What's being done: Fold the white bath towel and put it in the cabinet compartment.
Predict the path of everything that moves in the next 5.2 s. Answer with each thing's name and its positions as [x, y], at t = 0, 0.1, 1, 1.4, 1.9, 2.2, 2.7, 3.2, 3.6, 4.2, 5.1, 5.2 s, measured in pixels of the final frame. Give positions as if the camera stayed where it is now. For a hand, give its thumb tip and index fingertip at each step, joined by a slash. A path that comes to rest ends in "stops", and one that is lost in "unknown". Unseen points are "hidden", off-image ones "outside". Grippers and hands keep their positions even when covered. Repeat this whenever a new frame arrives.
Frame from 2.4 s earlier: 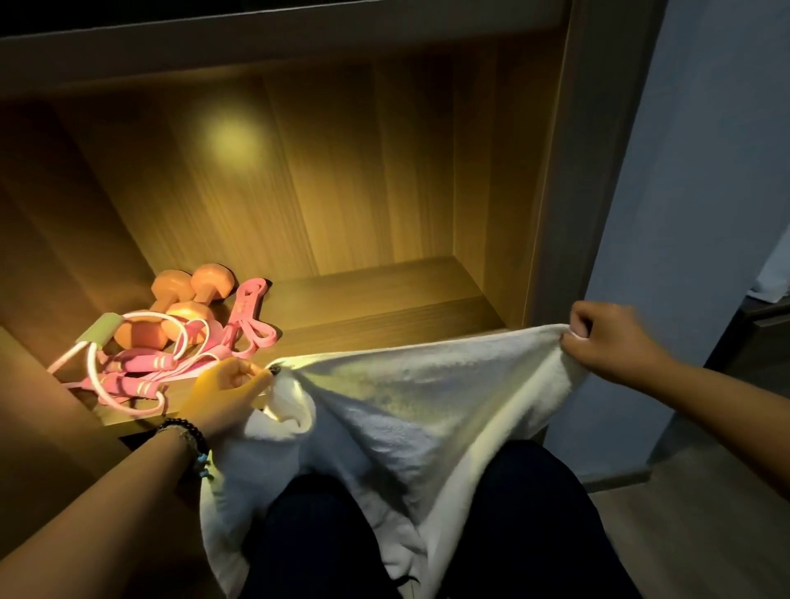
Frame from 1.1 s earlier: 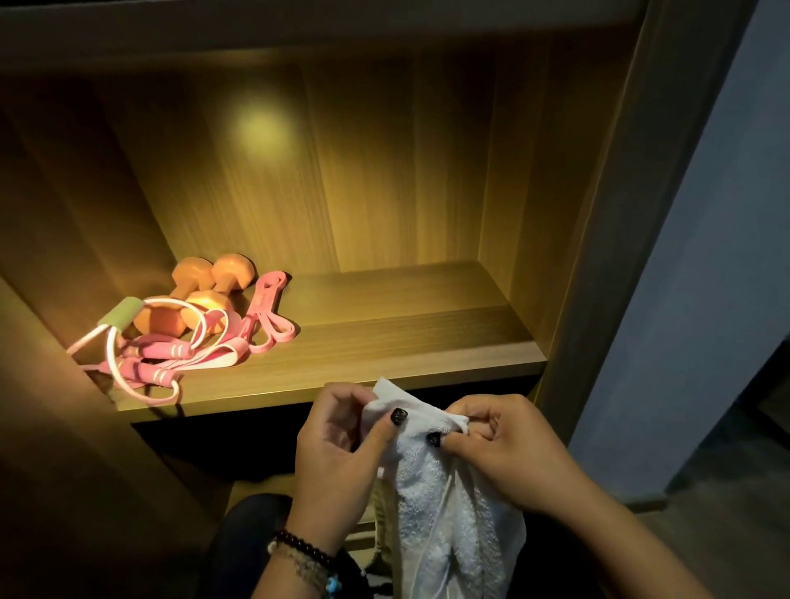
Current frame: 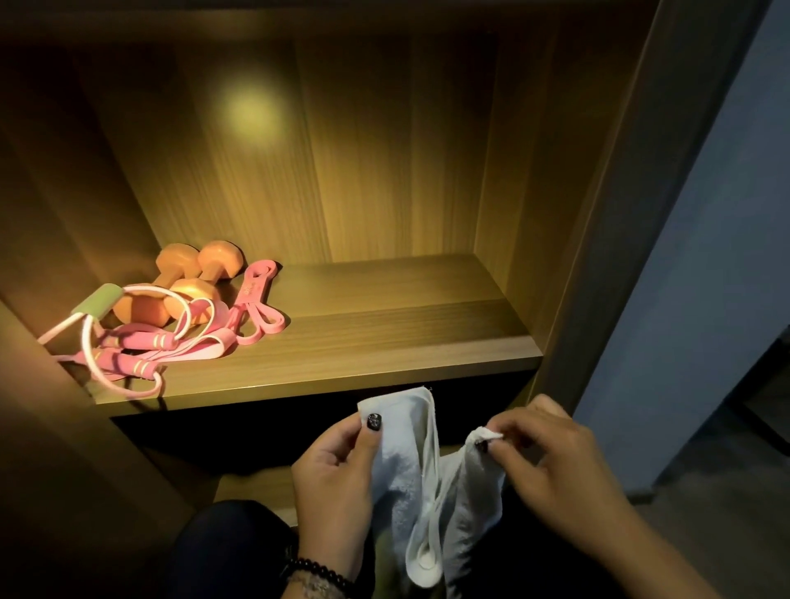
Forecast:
white bath towel: [426, 494] [428, 499] [428, 531] [392, 473] [380, 484] [366, 458] [362, 444] [352, 456] [340, 470] [348, 490] [373, 469] [367, 469]
left hand: [378, 422]/[385, 405] [396, 426]/[400, 406] [404, 459]/[412, 438] [381, 349]/[387, 331] [346, 370]/[350, 361] [324, 330]/[319, 320] [331, 318]/[338, 310] [317, 335]/[318, 325] [256, 346]/[250, 343] [271, 368]/[268, 360] [305, 362]/[303, 355] [292, 362]/[292, 356]
right hand: [485, 442]/[480, 442] [466, 453]/[466, 456] [447, 469]/[427, 464] [409, 421]/[402, 400] [394, 496]/[366, 442] [375, 485]/[360, 464] [399, 398]/[382, 362] [370, 551]/[364, 534] [396, 468]/[401, 465] [449, 486]/[441, 474] [489, 460]/[521, 480] [483, 447]/[510, 473]

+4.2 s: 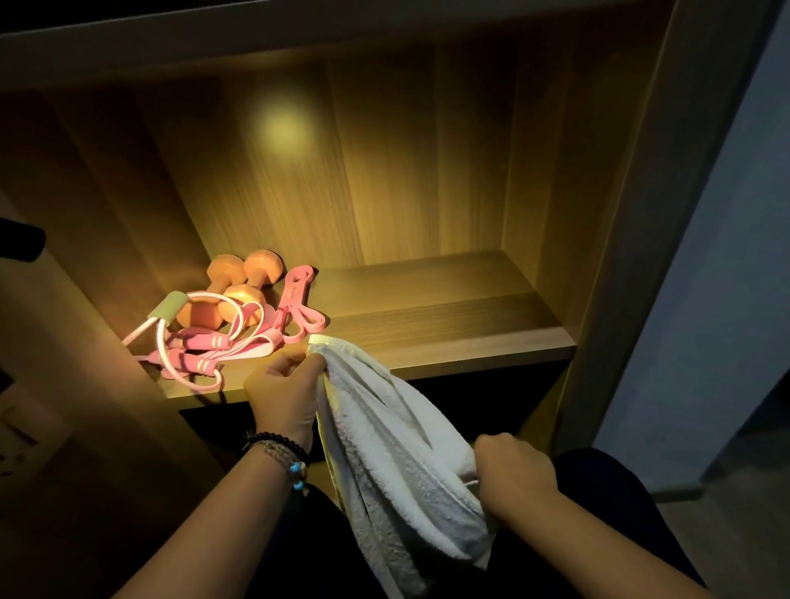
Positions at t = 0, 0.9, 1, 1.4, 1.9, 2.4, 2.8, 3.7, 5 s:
white bath towel: [395, 469] [417, 451] [411, 451] [427, 432] [457, 407] [452, 407] [431, 427] [430, 417] [364, 375]
left hand: [321, 360]/[319, 352] [352, 354]/[350, 347] [339, 354]/[340, 348] [304, 357]/[302, 341] [340, 351]/[321, 334] [336, 349]/[340, 337] [299, 340]/[297, 339] [296, 304]/[297, 306] [137, 259]/[128, 266]
right hand: [489, 468]/[480, 458] [527, 444]/[559, 463] [520, 433]/[548, 456] [531, 335]/[551, 343] [559, 287]/[578, 293] [561, 287]/[562, 281] [538, 299]/[550, 296] [536, 336]/[577, 339] [484, 158]/[510, 156]

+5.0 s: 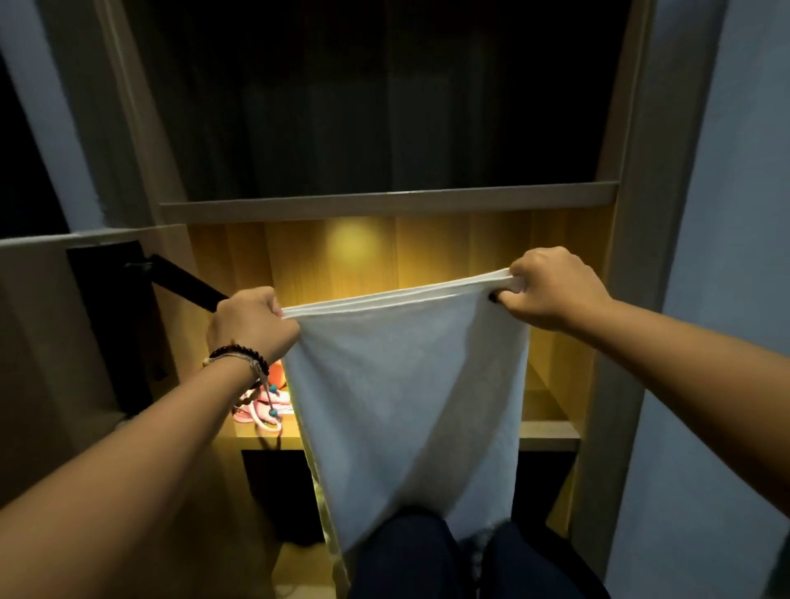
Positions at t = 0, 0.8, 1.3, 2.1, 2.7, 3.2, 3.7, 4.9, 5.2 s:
white bath towel: [407, 414] [418, 414] [404, 529] [405, 545] [475, 521] [477, 539] [455, 448] [494, 386] [487, 376]
left hand: [282, 322]/[281, 325] [84, 126]/[67, 101] [227, 408]/[240, 389] [352, 455]/[351, 460] unknown
right hand: [494, 285]/[510, 286] [786, 65]/[770, 89] [525, 345]/[527, 335] [471, 486]/[463, 476] [527, 506]/[515, 491] [538, 523]/[532, 511] [510, 420]/[514, 396] [556, 316]/[548, 301] [501, 300]/[499, 287]

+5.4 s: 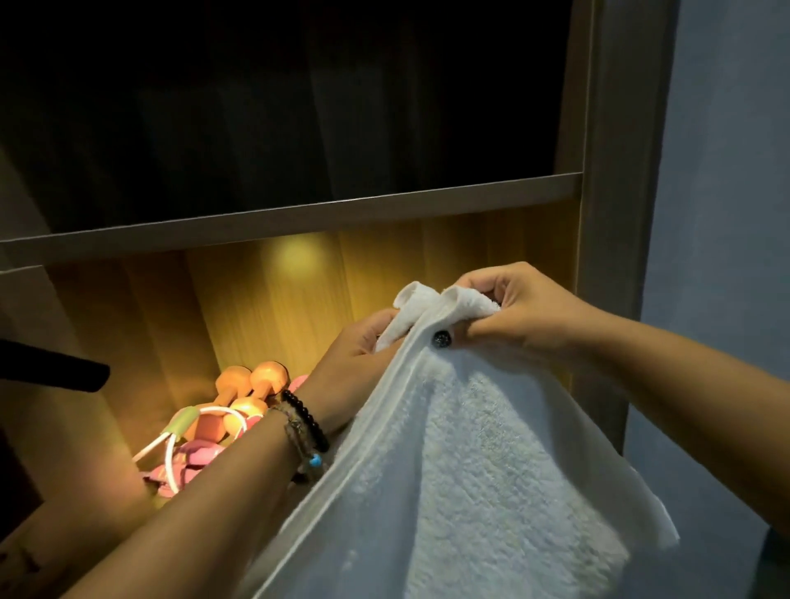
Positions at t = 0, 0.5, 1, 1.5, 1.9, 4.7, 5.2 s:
white bath towel: [457, 469] [419, 481] [395, 470] [365, 523] outside outside [393, 564]
left hand: [432, 339]/[442, 325] [406, 405]/[403, 365] [309, 385]/[305, 353] [261, 395]/[280, 381] [271, 593]/outside outside unknown
right hand: [441, 343]/[435, 323] [438, 391]/[442, 379] [507, 391]/[508, 381] [463, 324]/[495, 337] [417, 550]/[424, 505] outside unknown

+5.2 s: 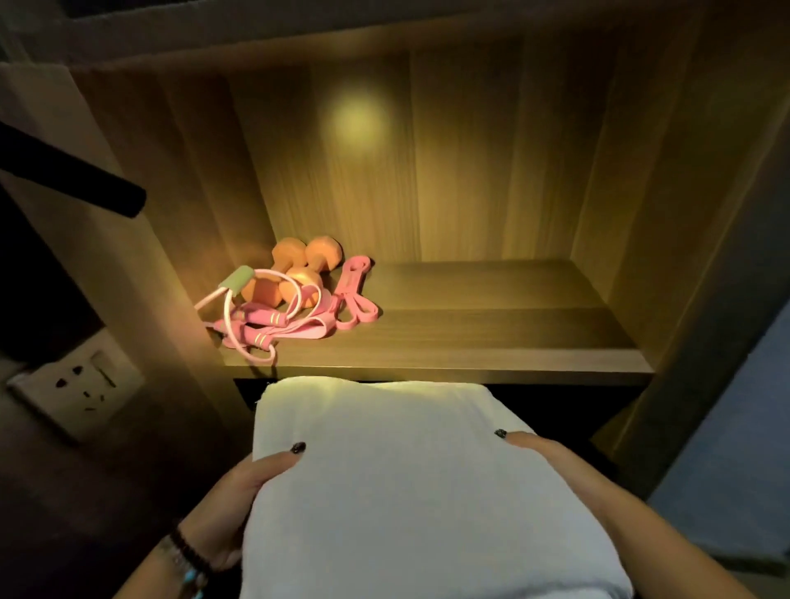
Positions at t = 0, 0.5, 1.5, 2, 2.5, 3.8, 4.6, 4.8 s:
white bath towel: [446, 439] [486, 372] [518, 356] [519, 365] [475, 349] [452, 358] [456, 367] [450, 367]

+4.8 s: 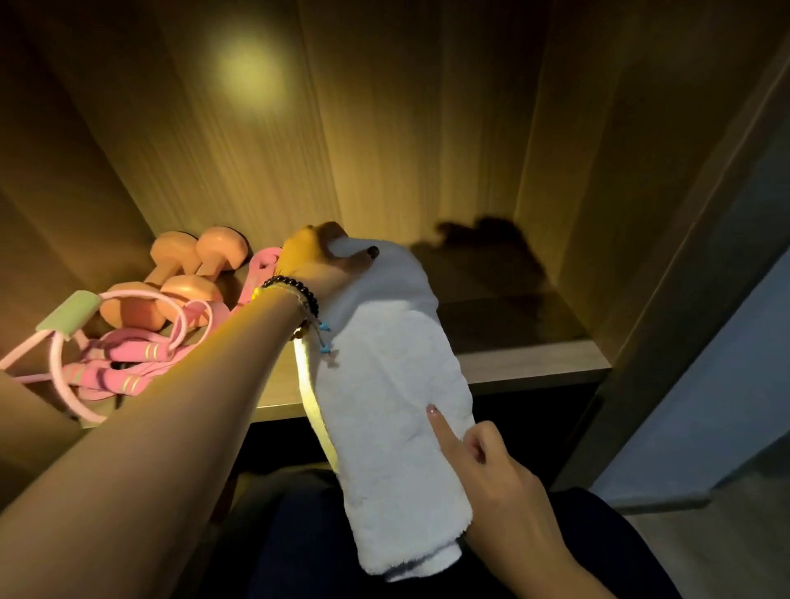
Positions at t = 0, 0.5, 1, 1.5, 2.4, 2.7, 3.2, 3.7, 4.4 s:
white bath towel: [385, 401] [392, 419] [390, 419] [423, 392] [464, 460] [485, 465] [447, 437] [462, 382] [495, 331]
left hand: [371, 248]/[352, 251] [332, 278]/[300, 273] [342, 326]/[359, 325] [338, 381]/[352, 322] [450, 499]/[417, 377] [497, 523]/[447, 368] [364, 343]/[381, 313] [385, 255]/[397, 247] [481, 314]/[449, 298]
right hand: [437, 486]/[430, 400] [472, 425]/[463, 378] [401, 364]/[406, 306] [438, 342]/[446, 238] [528, 338]/[523, 363] [530, 356]/[511, 358] [473, 452]/[469, 344] [521, 442]/[507, 398] [559, 351]/[577, 331]

